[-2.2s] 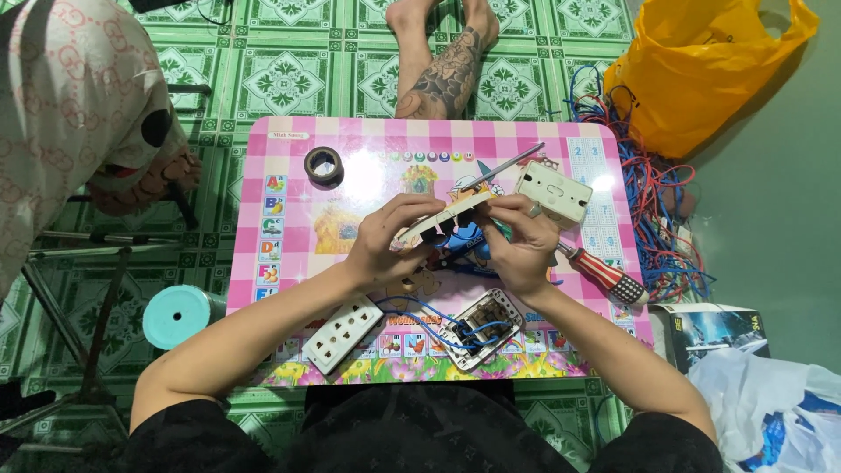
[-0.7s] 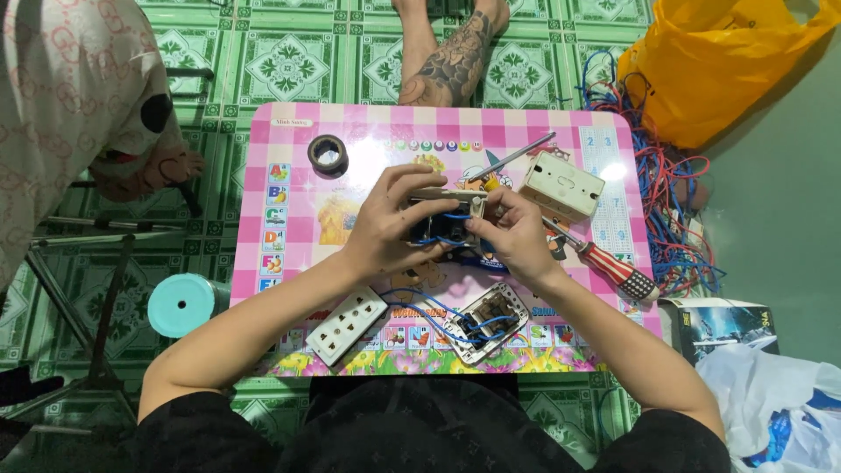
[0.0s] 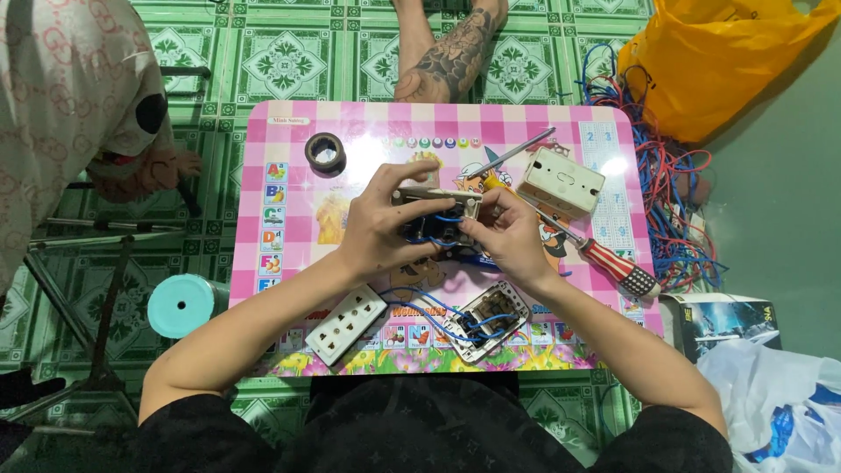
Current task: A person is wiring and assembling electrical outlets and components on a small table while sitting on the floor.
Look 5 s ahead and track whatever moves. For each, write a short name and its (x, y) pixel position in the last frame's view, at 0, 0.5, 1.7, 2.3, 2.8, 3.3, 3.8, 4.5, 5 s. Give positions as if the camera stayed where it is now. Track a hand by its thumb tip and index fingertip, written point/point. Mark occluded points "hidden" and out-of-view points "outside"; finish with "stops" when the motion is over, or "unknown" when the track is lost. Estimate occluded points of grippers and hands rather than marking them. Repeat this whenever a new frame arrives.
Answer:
switch panel with black modules and blue wires: (440, 217) (436, 212) (411, 202) (415, 202) (415, 202) (404, 203) (404, 203) (407, 215) (416, 223)
small green-handled screwdriver: hidden hidden (501, 216) (492, 227) (484, 229) (482, 229) (480, 228) (483, 210) (501, 198)
left hand: (448, 237)/(455, 203) (442, 232)/(446, 193) (421, 220)/(414, 185) (431, 222)/(430, 169) (428, 217)/(428, 169) (401, 91)/outside (393, 120)/outside (412, 226)/(424, 182) (422, 240)/(436, 190)
right hand: (457, 224)/(468, 212) (455, 217)/(462, 196) (487, 207)/(489, 203) (475, 216)/(474, 213) (467, 226)/(477, 223) (472, 226)/(481, 222) (471, 228)/(483, 224) (485, 225)/(469, 204) (483, 202)/(493, 176)

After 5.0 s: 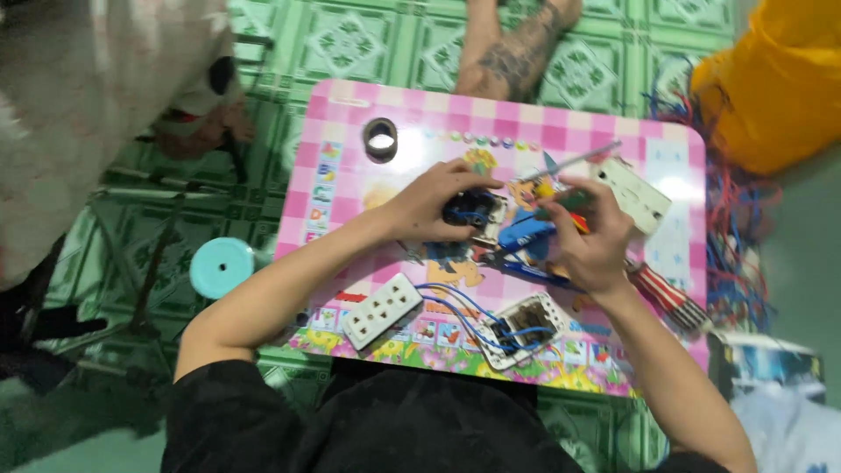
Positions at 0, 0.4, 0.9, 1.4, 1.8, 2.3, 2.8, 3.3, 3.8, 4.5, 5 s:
switch panel with black modules and blue wires: (476, 213) (479, 213) (479, 205) (497, 197) stops
small green-handled screwdriver: (565, 201) (559, 199) (561, 191) (544, 297) (539, 283) (537, 259) (567, 231) (564, 230) (545, 235) hidden hidden
left hand: (473, 231)/(496, 183) (477, 236)/(502, 184) (478, 233)/(498, 173) (471, 268)/(460, 259) (471, 305)/(477, 311) (504, 257)/(505, 257) (499, 237)/(504, 232) (493, 225)/(501, 224) (493, 221)/(503, 209) (521, 290)/(541, 291) (480, 220)/(483, 164)
right hand: (545, 203)/(560, 178) (546, 202)/(560, 166) (550, 204)/(579, 155) (539, 337)/(527, 294) (548, 309)/(534, 280) (546, 257)/(527, 251) (553, 234)/(579, 223) (552, 234)/(581, 223) (530, 237)/(539, 227) (528, 239)/(508, 229) (561, 215)/(553, 195)

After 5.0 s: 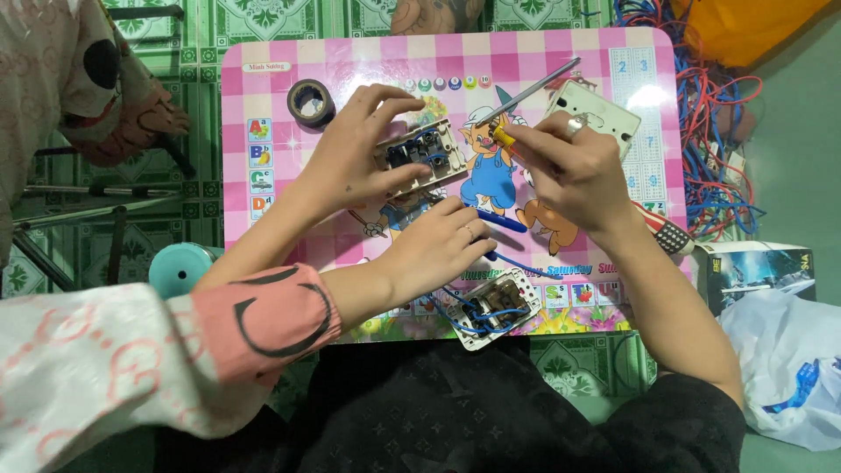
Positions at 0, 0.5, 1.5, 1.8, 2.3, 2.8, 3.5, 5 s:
switch panel with black modules and blue wires: (420, 156) (431, 160) (441, 162) (437, 162) (427, 166) (432, 168) (430, 159) (431, 157)
left hand: (430, 174)/(421, 108) (442, 189)/(443, 128) (447, 177)/(453, 138) (446, 175)/(443, 137) (438, 181)/(436, 145) (441, 183)/(438, 144) (444, 177)/(438, 137) (444, 174)/(436, 136)
right hand: (521, 151)/(506, 130) (488, 165)/(475, 162) (488, 166)/(467, 159) (493, 158)/(474, 155) (483, 141)/(469, 146) (478, 133)/(469, 143) (467, 133)/(460, 137) (458, 146)/(464, 135)

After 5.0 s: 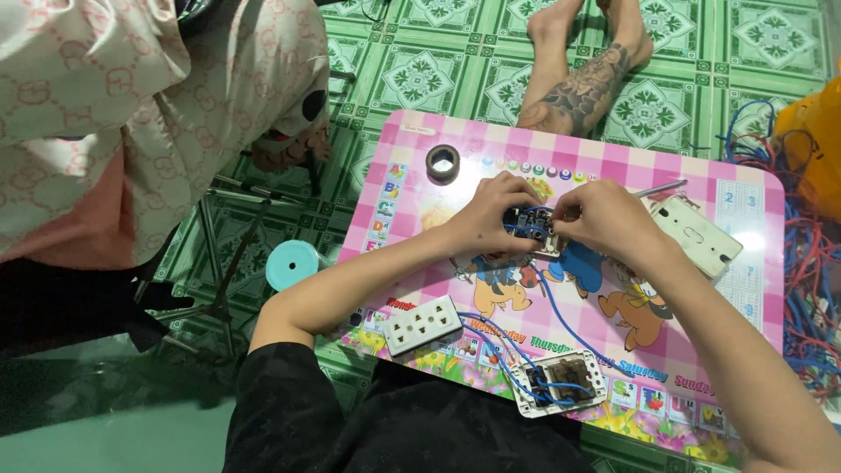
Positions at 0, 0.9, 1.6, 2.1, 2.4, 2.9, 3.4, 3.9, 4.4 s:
small green-handled screwdriver: hidden hidden hidden (583, 226) (581, 259) (579, 306) stops
yellow and red screwdriver handle: (625, 231) (625, 231) (625, 231) (625, 231) (625, 231) (625, 231) (621, 236) (610, 233) (704, 165)
long metal screwdriver shaft: (654, 191) (654, 191) (654, 191) (654, 191) (654, 191) (654, 191) (654, 191) (654, 191) (635, 192)
left hand: (538, 246)/(538, 213) (535, 245)/(537, 210) (534, 249)/(546, 231) (534, 213)/(546, 199) (527, 208)/(539, 203) (525, 200)/(537, 199) (522, 197)/(534, 195) (520, 189)/(531, 184) (519, 197)/(527, 189)
right hand: (554, 226)/(561, 220) (563, 214)/(578, 211) (554, 224)/(553, 232) (582, 232)/(574, 213) (578, 265)/(564, 253) (651, 210)/(647, 204) (642, 246)/(649, 273) (596, 238)/(598, 217) (684, 177)/(681, 166)

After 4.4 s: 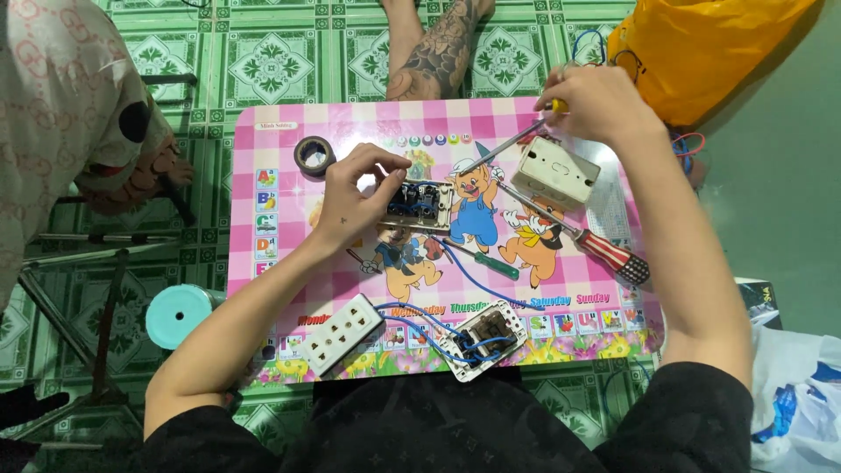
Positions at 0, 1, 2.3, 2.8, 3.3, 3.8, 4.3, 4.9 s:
yellow and red screwdriver handle: (559, 105) (628, 166) (495, 216) (495, 223) (495, 224) (496, 226) (492, 231) (501, 232)
long metal screwdriver shaft: (503, 146) (476, 142) (400, 169) (379, 188) (379, 202) (375, 206) (372, 212) (378, 218)
left hand: (402, 176)/(407, 166) (399, 173)/(400, 166) (348, 138)/(345, 129) (348, 134)/(345, 127) (350, 139)/(350, 133) (350, 143)/(349, 137) (360, 147)/(359, 139) (374, 163)/(377, 150)
right hand: (549, 119)/(545, 108) (581, 145)/(577, 146) (485, 225)/(469, 191) (485, 227)/(470, 195) (483, 231)/(470, 202) (482, 231)/(468, 201) (476, 238)/(467, 209) (501, 248)/(484, 207)

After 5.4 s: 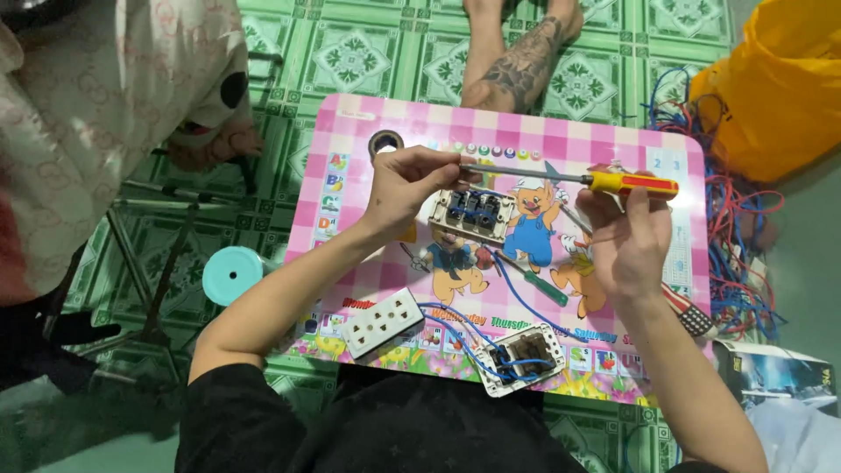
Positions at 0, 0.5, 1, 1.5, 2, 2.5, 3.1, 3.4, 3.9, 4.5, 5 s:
yellow and red screwdriver handle: (633, 185) (646, 188) (656, 189) (697, 195) (680, 111) (574, 120) (553, 122) (561, 114) (560, 113) (561, 127) (548, 150)
long metal screwdriver shaft: (523, 172) (530, 180) (535, 179) (558, 197) (560, 166) (518, 178) (508, 183) (510, 179) (510, 181) (510, 185) (495, 191)
left hand: (458, 169)/(459, 156) (467, 183)/(466, 166) (467, 188)/(471, 176) (481, 206)/(491, 191) (507, 204)/(520, 178) (500, 203)/(515, 182) (493, 189)/(500, 193) (466, 246)/(503, 193) (464, 235)/(506, 187) (461, 235)/(500, 188) (464, 233)/(492, 202)
right hand: (641, 190)/(637, 176) (655, 189)/(646, 176) (657, 193)/(684, 168) (697, 194)/(753, 173) (670, 111)/(673, 97) (535, 122)/(583, 68) (519, 130)/(552, 79) (527, 121)/(566, 68) (525, 120)/(567, 65) (557, 139)/(573, 81) (538, 146)/(543, 101)

